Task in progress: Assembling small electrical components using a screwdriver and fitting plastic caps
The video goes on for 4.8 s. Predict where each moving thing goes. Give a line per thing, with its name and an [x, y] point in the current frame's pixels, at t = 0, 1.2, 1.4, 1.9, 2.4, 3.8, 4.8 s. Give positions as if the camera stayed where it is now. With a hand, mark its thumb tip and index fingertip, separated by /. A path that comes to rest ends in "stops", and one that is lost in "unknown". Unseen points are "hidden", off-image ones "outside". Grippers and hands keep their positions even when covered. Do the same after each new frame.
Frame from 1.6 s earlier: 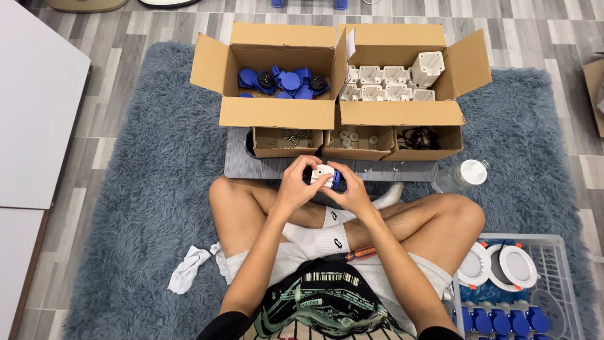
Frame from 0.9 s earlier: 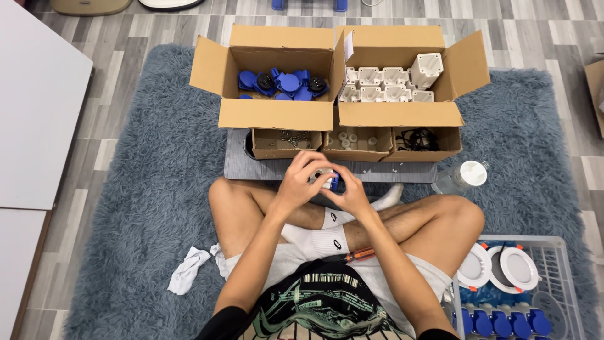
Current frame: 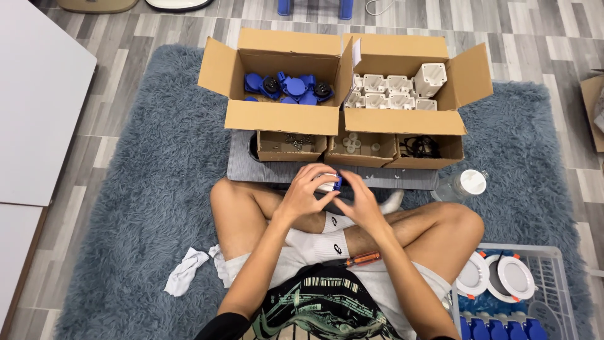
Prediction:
orange-handled screwdriver: [349, 262] [355, 255] [377, 229] [385, 198] stops
left hand: [336, 191]/[337, 180] [338, 189]/[336, 174] [334, 188]/[331, 172] [331, 188]/[330, 172] stops
right hand: [334, 198]/[340, 173] [371, 258]/[366, 250] [400, 224]/[395, 219] [429, 203]/[421, 199] [422, 202]/[415, 197] [399, 203]/[401, 192] [404, 194]/[402, 188]

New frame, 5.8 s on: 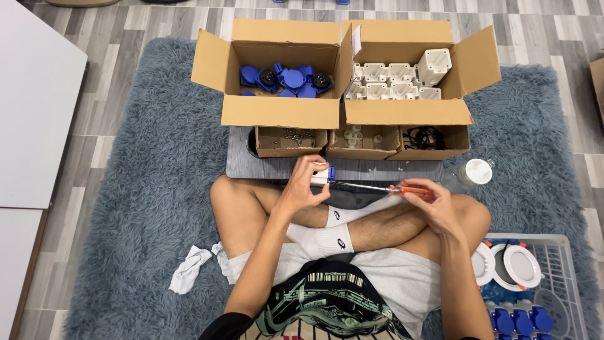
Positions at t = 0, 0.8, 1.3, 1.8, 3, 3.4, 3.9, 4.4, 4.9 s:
left hand: [328, 185]/[327, 168] [333, 183]/[327, 166] [334, 175]/[329, 172] [318, 160]/[305, 162] [329, 190]/[333, 178] [332, 184]/[331, 179] [331, 183]/[333, 177] [331, 184]/[332, 178] [327, 187]/[331, 178]
right hand: [401, 196]/[404, 181] [411, 193]/[406, 190] [417, 191]/[411, 187] [416, 196]/[413, 186] [421, 194]/[414, 190] [419, 194]/[414, 191] [420, 195]/[414, 191] [417, 188]/[402, 190] [400, 200]/[402, 187]

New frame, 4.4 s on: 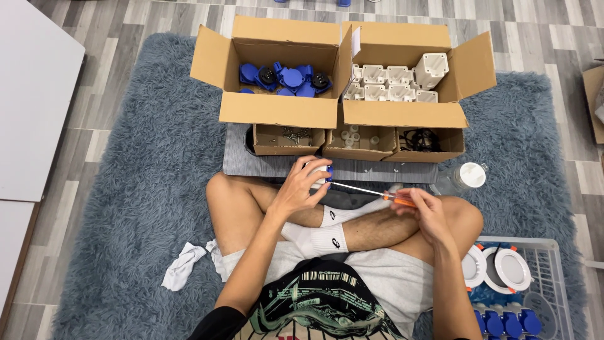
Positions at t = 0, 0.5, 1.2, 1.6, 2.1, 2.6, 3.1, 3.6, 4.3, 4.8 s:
right hand: [413, 189]/[399, 191] [396, 201]/[399, 189] [401, 186]/[395, 194] [403, 193]/[400, 197] [408, 198]/[408, 193] [404, 201]/[405, 193] [412, 200]/[410, 194] [409, 189]/[403, 187] [406, 188]/[396, 191] [397, 201]/[394, 193]

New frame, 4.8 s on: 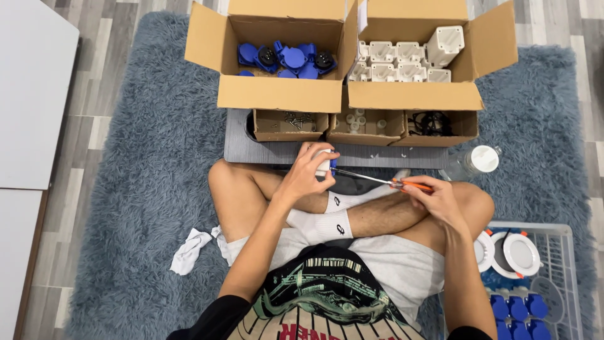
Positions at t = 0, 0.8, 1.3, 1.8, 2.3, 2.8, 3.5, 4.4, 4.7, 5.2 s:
left hand: [329, 173]/[338, 156] [330, 172]/[338, 156] [332, 173]/[338, 156] [336, 172]/[337, 157] [337, 165]/[341, 164] [302, 130]/[301, 125] [335, 169]/[335, 143] [336, 170]/[336, 165] stops
right hand: [404, 187]/[401, 179] [407, 186]/[410, 175] [411, 182]/[407, 178] [418, 187]/[414, 180] [424, 186]/[419, 179] [424, 190]/[419, 181] [431, 183]/[424, 174] [431, 181]/[424, 176] [429, 182]/[421, 176] [421, 179]/[409, 178]

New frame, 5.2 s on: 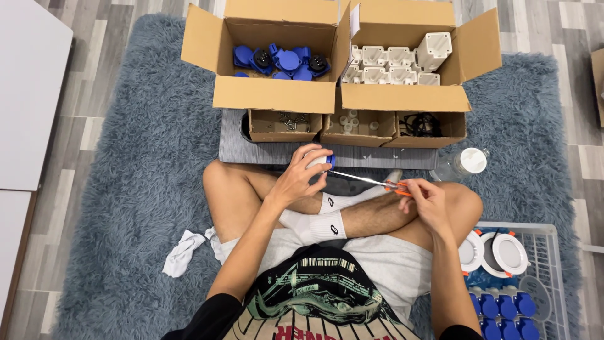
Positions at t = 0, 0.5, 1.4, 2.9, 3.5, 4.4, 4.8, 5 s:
left hand: [327, 171]/[331, 167] [324, 172]/[330, 168] [329, 172]/[332, 166] [330, 170]/[327, 151] [320, 172]/[325, 151] [329, 173]/[326, 166] stops
right hand: [411, 181]/[400, 180] [410, 176]/[398, 176] [413, 183]/[407, 180] [416, 191]/[410, 181] [426, 182]/[418, 177] [418, 185]/[410, 180] stops

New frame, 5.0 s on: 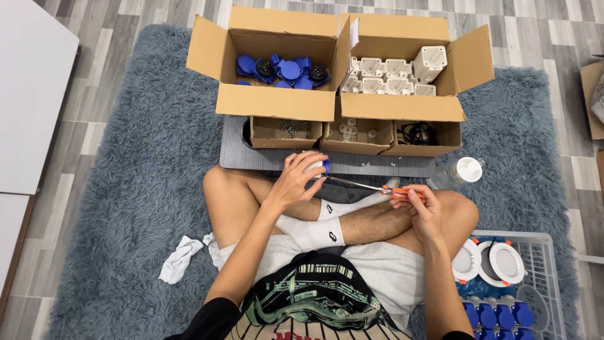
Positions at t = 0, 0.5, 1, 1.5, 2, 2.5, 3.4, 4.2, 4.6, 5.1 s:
orange-handled screwdriver: [377, 189] [375, 189] [374, 188] [374, 189] [374, 190] [374, 190] [375, 190] [378, 193] [379, 196] [359, 238]
left hand: [326, 178]/[326, 172] [325, 178]/[327, 172] [326, 178]/[326, 173] [325, 177]/[327, 175] [323, 177]/[325, 175] [320, 179]/[324, 175] [321, 179]/[325, 175] [326, 176]/[329, 165] [318, 172]/[323, 170] [281, 133]/[278, 134]
right hand: [413, 191]/[405, 186] [409, 187]/[396, 191] [396, 196]/[395, 186] [395, 195]/[394, 186] [395, 193]/[394, 186] [393, 196]/[394, 187] [398, 191]/[394, 187] [407, 194]/[400, 190] [408, 196]/[399, 193] [371, 229]/[367, 224]

